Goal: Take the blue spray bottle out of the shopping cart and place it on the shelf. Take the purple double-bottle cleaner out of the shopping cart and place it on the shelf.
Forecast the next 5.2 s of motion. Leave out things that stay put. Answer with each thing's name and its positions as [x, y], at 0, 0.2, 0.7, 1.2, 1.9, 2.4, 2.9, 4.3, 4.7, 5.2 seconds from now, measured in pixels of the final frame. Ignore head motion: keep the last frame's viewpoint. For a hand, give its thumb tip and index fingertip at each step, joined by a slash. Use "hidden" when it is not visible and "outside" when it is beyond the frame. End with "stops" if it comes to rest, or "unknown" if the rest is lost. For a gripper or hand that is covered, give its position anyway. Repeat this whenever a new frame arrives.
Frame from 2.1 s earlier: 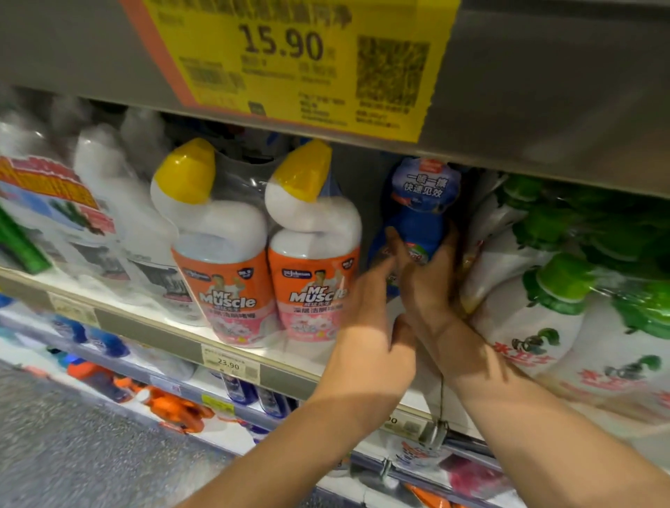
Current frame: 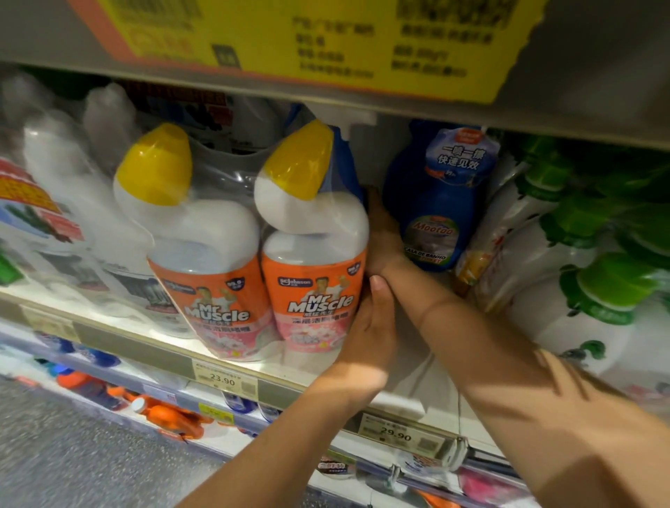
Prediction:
blue spray bottle with white trigger: [348, 168] [388, 199] [414, 223] [440, 209] [436, 211] [436, 211] [436, 211] hidden hidden hidden
yellow-capped toilet cleaner twin pack: [256, 251] [256, 251] [256, 251] [256, 251] [256, 252] [256, 274] [247, 272] hidden hidden hidden
left hand: [378, 271]/[367, 245] [378, 274]/[367, 254] [380, 252]/[384, 249] [388, 248]/[404, 244] [250, 329]/[197, 298] [228, 320]/[178, 287] [315, 387]/[305, 369] outside outside outside
right hand: [339, 215]/[350, 196] [363, 245]/[388, 213] [404, 292]/[444, 248] [402, 307]/[429, 262] [315, 321]/[336, 269] [308, 363]/[333, 296] [320, 374]/[347, 307] unknown

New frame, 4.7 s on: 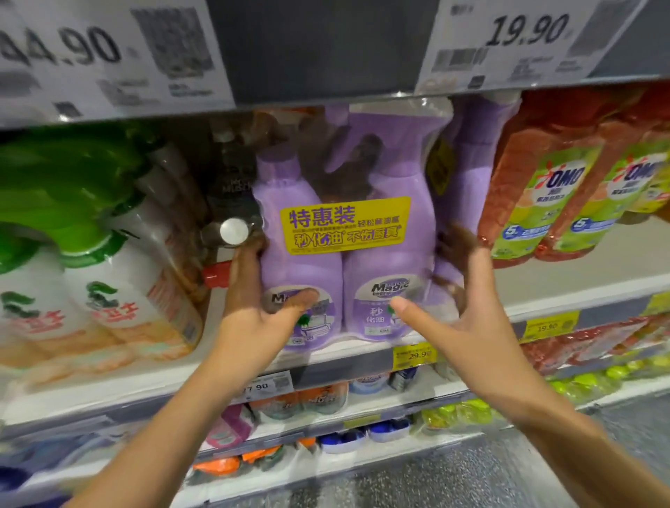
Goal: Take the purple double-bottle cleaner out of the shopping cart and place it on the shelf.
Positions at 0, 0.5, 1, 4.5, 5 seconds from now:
purple double-bottle cleaner pack: [345, 230] [353, 240] [328, 235] [402, 209] [446, 184]
left hand: [319, 289]/[279, 234] [320, 290]/[275, 232] [319, 280]/[273, 240] [418, 257]/[353, 232] unknown
right hand: [392, 305]/[431, 225] [371, 286]/[406, 230] [461, 244]/[504, 212] [446, 277]/[477, 218] [431, 267]/[455, 206]

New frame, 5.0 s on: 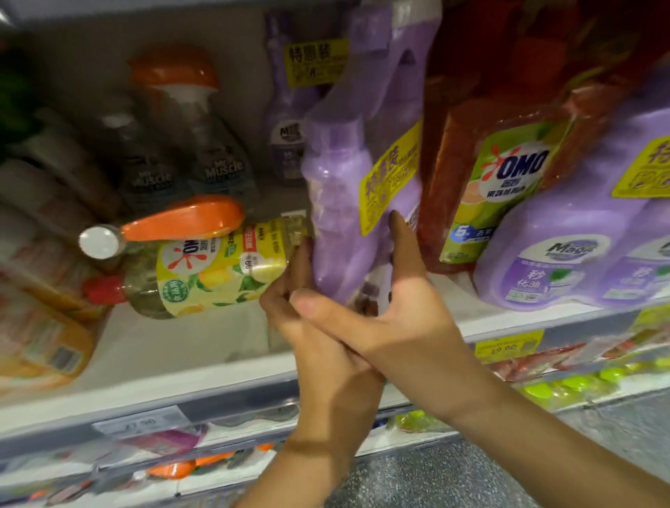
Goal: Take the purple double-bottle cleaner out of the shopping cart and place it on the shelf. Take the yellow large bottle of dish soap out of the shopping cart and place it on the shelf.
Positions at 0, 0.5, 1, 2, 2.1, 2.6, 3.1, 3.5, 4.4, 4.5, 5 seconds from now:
purple double-bottle cleaner pack: [361, 178] [409, 171] [403, 176] stops
clear spray twin pack with orange trigger: [167, 225] [167, 225] [167, 225] [186, 175] [186, 166] [166, 169] [89, 184] stops
large yellow dish soap bottle: [215, 270] [215, 270] [215, 270] [215, 270] [215, 270] [215, 270] [193, 277] [205, 283] [188, 251] [183, 253] [201, 327]
right hand: [286, 307]/[365, 209] [374, 265]/[376, 204] [394, 235]/[430, 193] [174, 157]/[194, 148] [170, 140]/[191, 140] [182, 223]/[211, 185] [194, 311]/[214, 268] [191, 324]/[216, 253] [185, 306]/[215, 235] [183, 295]/[212, 234] [174, 364]/[200, 304]

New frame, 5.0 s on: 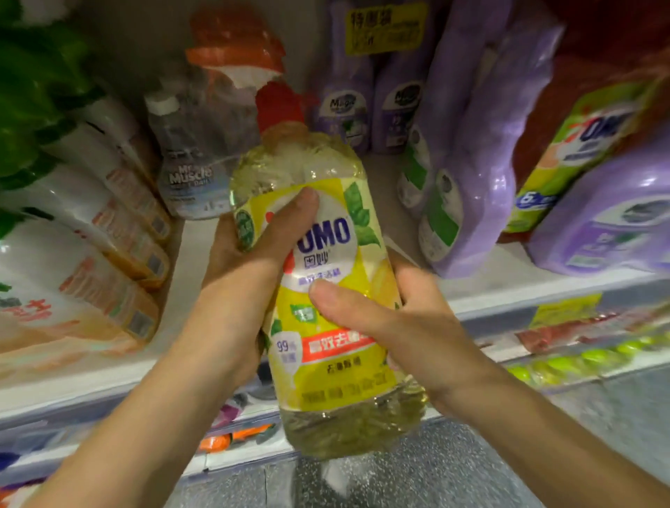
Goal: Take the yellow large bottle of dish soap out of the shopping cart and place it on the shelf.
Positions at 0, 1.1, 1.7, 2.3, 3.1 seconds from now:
large yellow dish soap bottle: [319, 278] outside outside outside outside
left hand: [286, 188]/[296, 196] outside outside outside outside
right hand: [314, 307]/[323, 254] outside outside outside outside

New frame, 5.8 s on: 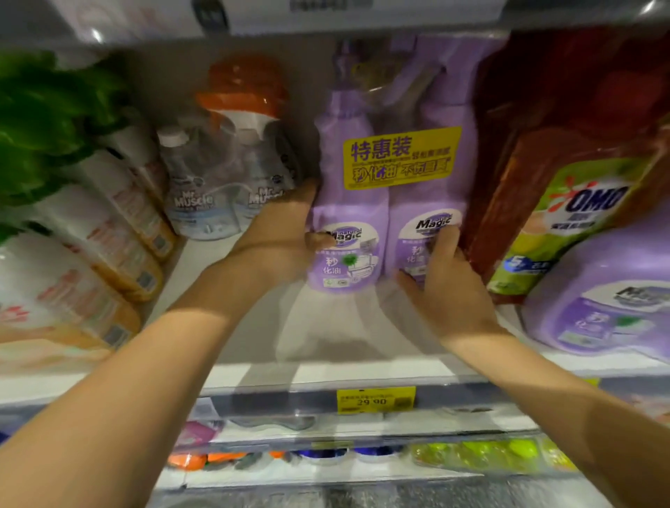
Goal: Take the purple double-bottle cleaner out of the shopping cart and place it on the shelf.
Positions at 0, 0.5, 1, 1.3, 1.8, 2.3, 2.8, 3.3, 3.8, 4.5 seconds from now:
purple double-bottle cleaner pack: [396, 173] [382, 144] [373, 135] [373, 128] [371, 122] [362, 122] stops
purple double-bottle cleaner pack: [612, 288] [612, 288] [612, 288] [612, 288] [612, 288] [612, 288] outside outside [467, 229] [399, 195]
right hand: [395, 269]/[443, 227] [391, 246]/[414, 220] [377, 237]/[402, 215] [370, 231]/[396, 209] [367, 243]/[389, 206] [503, 269]/[508, 263] outside [635, 304]/outside [440, 330]/[521, 252] [398, 283]/[472, 238]

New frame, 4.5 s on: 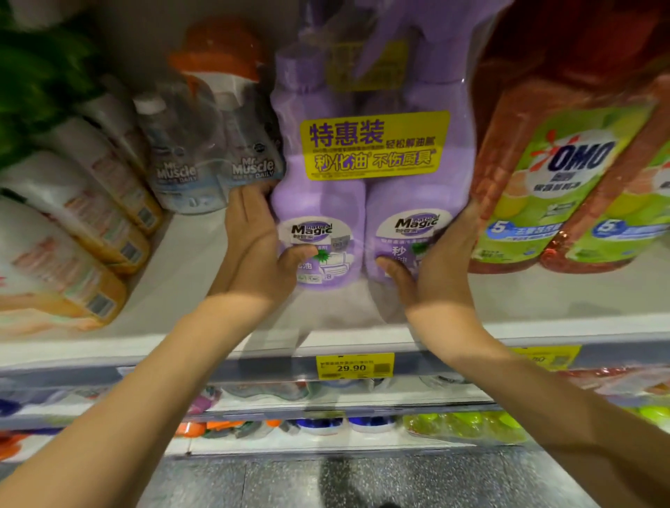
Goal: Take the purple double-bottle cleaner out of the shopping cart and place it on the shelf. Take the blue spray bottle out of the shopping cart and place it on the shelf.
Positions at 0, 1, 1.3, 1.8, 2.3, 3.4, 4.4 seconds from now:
purple double-bottle cleaner pack: [375, 157] [365, 113] [361, 111] [347, 119] [347, 119] hidden hidden
left hand: [324, 241]/[278, 197] [323, 180]/[287, 144] [320, 175]/[284, 132] [301, 187]/[275, 155] outside/[34, 316] unknown
right hand: [381, 253]/[458, 206] [371, 248]/[399, 183] [371, 247]/[403, 180] [378, 203]/[386, 188] [60, 378]/[42, 382] unknown

